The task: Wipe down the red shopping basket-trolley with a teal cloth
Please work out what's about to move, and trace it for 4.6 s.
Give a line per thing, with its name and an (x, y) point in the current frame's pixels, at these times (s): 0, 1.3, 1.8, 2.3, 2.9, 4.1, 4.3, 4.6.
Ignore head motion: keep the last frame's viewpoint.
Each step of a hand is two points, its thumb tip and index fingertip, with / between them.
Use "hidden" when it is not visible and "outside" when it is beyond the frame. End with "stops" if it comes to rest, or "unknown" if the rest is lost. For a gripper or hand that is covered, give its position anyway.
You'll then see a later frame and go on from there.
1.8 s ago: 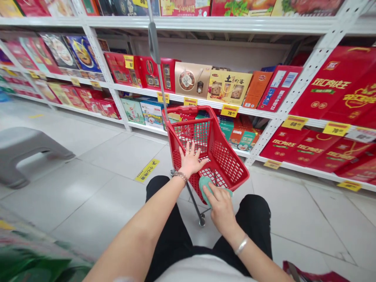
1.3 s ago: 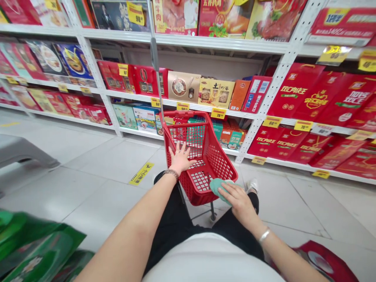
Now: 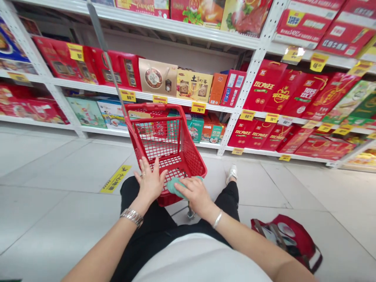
red shopping basket-trolley: (166, 153) (189, 155) (196, 153) (195, 157) (189, 158) (179, 153) (182, 151) (185, 155)
teal cloth: (176, 186) (195, 187) (166, 187) (180, 189) (188, 185) (193, 157) (186, 156) (185, 163)
left hand: (163, 170)/(157, 158) (165, 161)/(161, 153) (166, 158)/(160, 151) (163, 163)/(153, 156) (167, 165)/(158, 155) (163, 169)/(161, 155) (156, 158)/(153, 148) (160, 161)/(155, 153)
right hand: (187, 190)/(175, 185) (208, 193)/(193, 189) (177, 192)/(164, 189) (185, 198)/(174, 196) (195, 195)/(185, 193) (201, 160)/(190, 156) (193, 157)/(186, 155) (189, 164)/(181, 162)

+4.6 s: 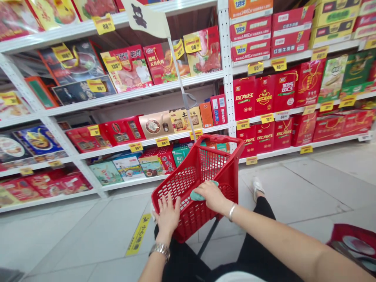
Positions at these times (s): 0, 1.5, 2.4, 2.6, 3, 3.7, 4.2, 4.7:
red shopping basket-trolley: (197, 185) (198, 193) (191, 190) (192, 189) (195, 188) (191, 188) (193, 196) (201, 187)
teal cloth: (199, 194) (201, 196) (220, 174) (222, 174) (241, 157) (208, 184) (202, 196) (203, 185)
left hand: (175, 200)/(168, 193) (160, 206)/(158, 197) (174, 193)/(173, 185) (173, 194)/(175, 186) (178, 193)/(182, 187) (180, 199)/(181, 192) (164, 205)/(169, 196) (178, 197)/(176, 192)
right hand: (203, 194)/(195, 194) (206, 196)/(200, 197) (235, 174)/(221, 173) (240, 173)/(223, 173) (257, 160)/(239, 153) (218, 190)/(202, 185) (213, 195)/(198, 196) (216, 188)/(202, 186)

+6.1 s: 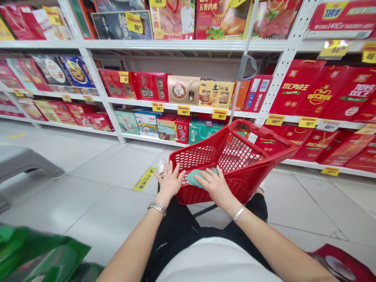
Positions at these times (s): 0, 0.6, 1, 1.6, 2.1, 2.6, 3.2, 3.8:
red shopping basket-trolley: (224, 164) (219, 163) (217, 165) (219, 168) (216, 168) (211, 167) (207, 163) (208, 163)
teal cloth: (196, 178) (237, 161) (225, 165) (255, 163) (204, 170) (247, 161) (224, 159) (279, 157)
left hand: (183, 170)/(178, 163) (194, 165)/(190, 157) (197, 165)/(193, 156) (193, 162)/(191, 155) (192, 164)/(191, 158) (188, 163)/(187, 158) (208, 152)/(209, 151) (206, 151)/(209, 154)
right hand: (208, 181)/(195, 176) (246, 163)/(234, 158) (233, 169)/(222, 164) (270, 169)/(254, 162) (214, 171)/(203, 167) (259, 164)/(245, 155) (236, 160)/(224, 155) (287, 163)/(274, 153)

